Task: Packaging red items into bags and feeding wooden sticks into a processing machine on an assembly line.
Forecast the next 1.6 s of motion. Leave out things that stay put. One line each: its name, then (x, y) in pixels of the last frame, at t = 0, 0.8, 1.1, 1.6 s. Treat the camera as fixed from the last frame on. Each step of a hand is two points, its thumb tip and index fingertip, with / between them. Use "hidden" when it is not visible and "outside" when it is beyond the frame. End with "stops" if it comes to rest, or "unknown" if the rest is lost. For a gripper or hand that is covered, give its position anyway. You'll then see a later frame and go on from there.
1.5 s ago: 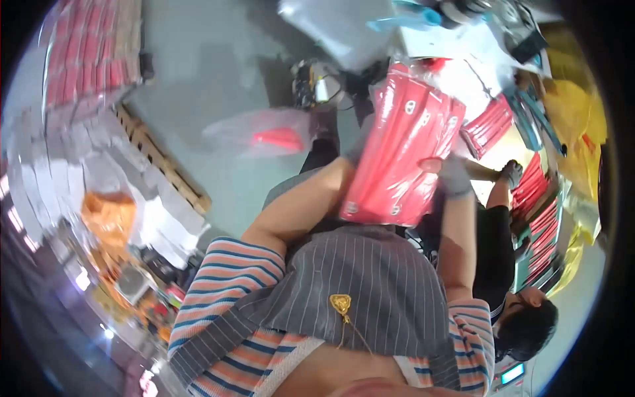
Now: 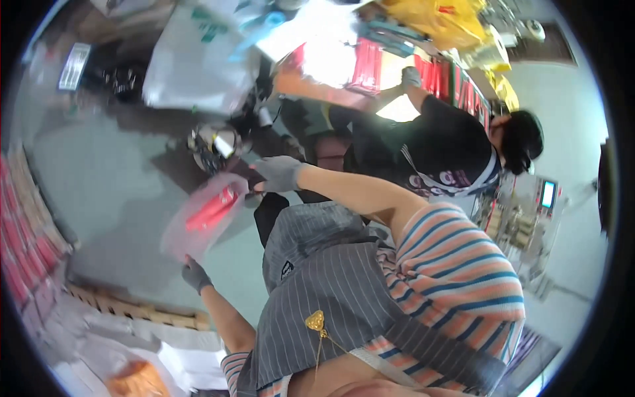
left hand: (187, 254)/(193, 262) (299, 109)/(294, 101) (308, 139)/(308, 135) (348, 185)/(348, 179)
right hand: (258, 188)/(255, 167) (388, 191)/(388, 188) (357, 226)/(357, 223) (387, 271)/(384, 265)

